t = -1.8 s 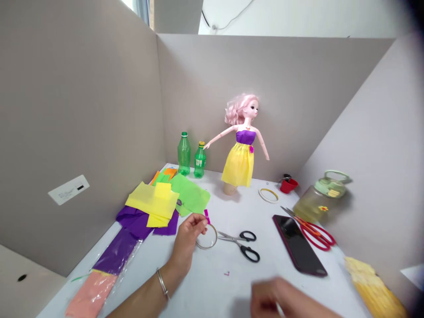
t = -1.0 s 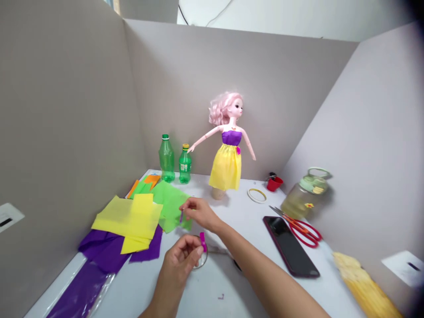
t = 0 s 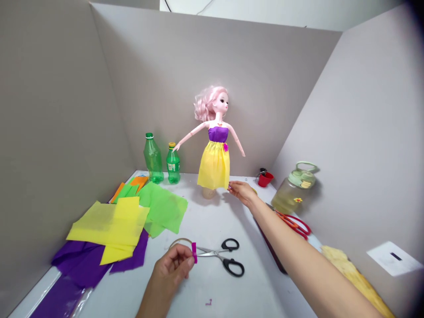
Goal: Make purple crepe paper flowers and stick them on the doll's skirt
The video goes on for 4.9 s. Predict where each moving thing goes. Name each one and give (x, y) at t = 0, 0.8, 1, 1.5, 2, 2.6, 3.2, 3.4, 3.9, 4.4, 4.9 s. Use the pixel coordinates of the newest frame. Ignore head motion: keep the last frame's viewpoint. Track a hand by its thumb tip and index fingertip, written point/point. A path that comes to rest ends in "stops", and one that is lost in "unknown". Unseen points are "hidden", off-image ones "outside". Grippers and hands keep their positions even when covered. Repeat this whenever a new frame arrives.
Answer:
magenta crepe paper flower: (194, 253) (202, 261) (213, 272) (237, 263) (228, 263) (224, 267) (223, 270) (225, 274) (228, 285) (228, 284) (227, 280)
left hand: (196, 256)/(192, 261) (203, 267)/(199, 271) (215, 276)/(209, 280) (238, 269)/(233, 273) (220, 260)/(217, 263) (222, 268)/(219, 266) (223, 267)/(220, 270) (223, 269)/(220, 270) (228, 279)/(225, 279) (228, 276)/(224, 278) (230, 278)/(224, 276)
right hand: (231, 180)/(229, 181) (226, 252)/(229, 259) (218, 287)/(216, 282) (238, 272)/(235, 268) (230, 271)/(230, 248) (234, 278)/(227, 251) (231, 280)/(225, 252) (232, 270)/(228, 252) (232, 277)/(227, 255) (236, 276)/(229, 257) (232, 274)/(229, 255)

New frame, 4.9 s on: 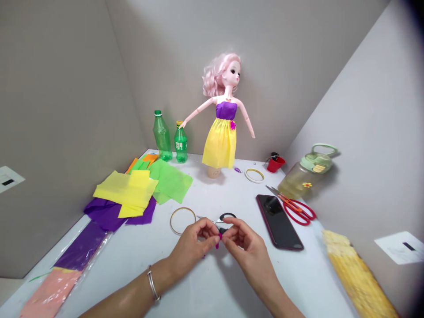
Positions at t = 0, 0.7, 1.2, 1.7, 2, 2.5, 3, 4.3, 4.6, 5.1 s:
right hand: (224, 236)/(224, 222) (224, 236)/(223, 224) (224, 234)/(224, 223) (225, 234)/(225, 223) (223, 235)/(224, 224) (225, 236)/(224, 224) (224, 234)/(224, 223) (226, 233)/(221, 233) (224, 234)/(224, 244) (228, 232)/(230, 238)

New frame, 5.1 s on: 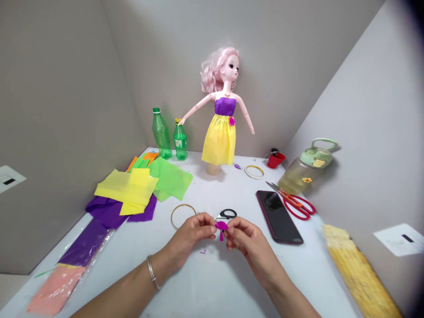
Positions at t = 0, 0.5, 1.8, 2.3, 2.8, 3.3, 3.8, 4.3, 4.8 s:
right hand: (228, 227)/(229, 233) (223, 230)/(225, 235) (227, 229)/(231, 234) (227, 227)/(231, 233) (225, 229)/(228, 234) (227, 228)/(229, 233) (228, 223)/(226, 220) (225, 227)/(224, 231) (224, 228)/(226, 235)

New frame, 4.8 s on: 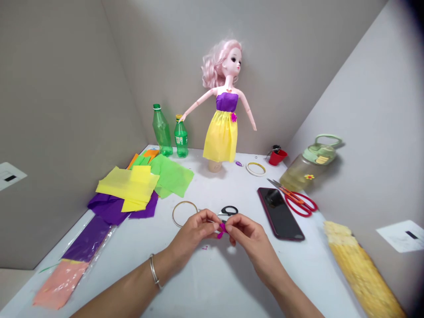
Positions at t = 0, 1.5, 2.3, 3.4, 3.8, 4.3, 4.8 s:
right hand: (226, 224)/(228, 231) (227, 223)/(226, 220) (225, 225)/(225, 221) (225, 227)/(223, 230) (229, 224)/(226, 221) (227, 225)/(227, 231) (225, 227)/(227, 234)

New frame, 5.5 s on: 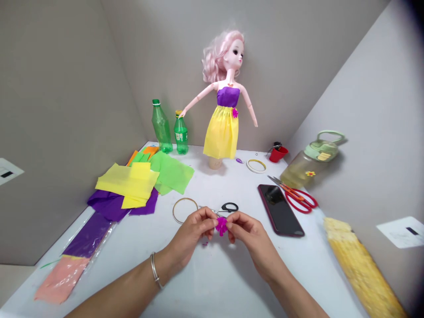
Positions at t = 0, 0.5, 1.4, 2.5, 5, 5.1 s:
thin roll of double-sided tape: (185, 211) (185, 211) (186, 209) (212, 203) (200, 204) (201, 204)
left hand: (218, 223)/(217, 224) (219, 221)/(216, 224) (186, 223)/(188, 219) (206, 206)/(203, 209) (191, 193)/(190, 193) (191, 193)/(190, 191)
right hand: (226, 222)/(228, 228) (227, 221)/(228, 226) (233, 216)/(237, 226) (229, 220)/(228, 225) unknown

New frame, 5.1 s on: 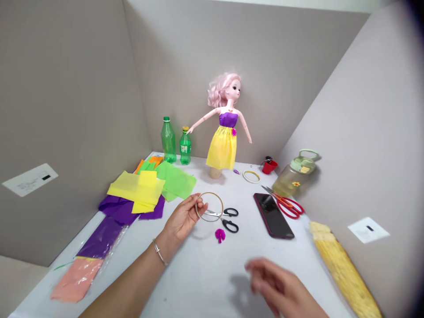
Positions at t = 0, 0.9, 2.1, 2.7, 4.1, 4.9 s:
thin roll of double-sided tape: (209, 207) (214, 203) (200, 203) (203, 203) (212, 215) (195, 207)
left hand: (199, 198)/(198, 196) (210, 205)/(209, 204) (201, 193)/(200, 193) (201, 194)/(200, 194) (209, 207)/(206, 203) (203, 199)/(203, 200)
right hand: (249, 278)/(242, 269) (221, 206)/(216, 212) (232, 215)/(214, 220) (233, 213)/(214, 224) (230, 221)/(215, 225) (216, 230)/(214, 217)

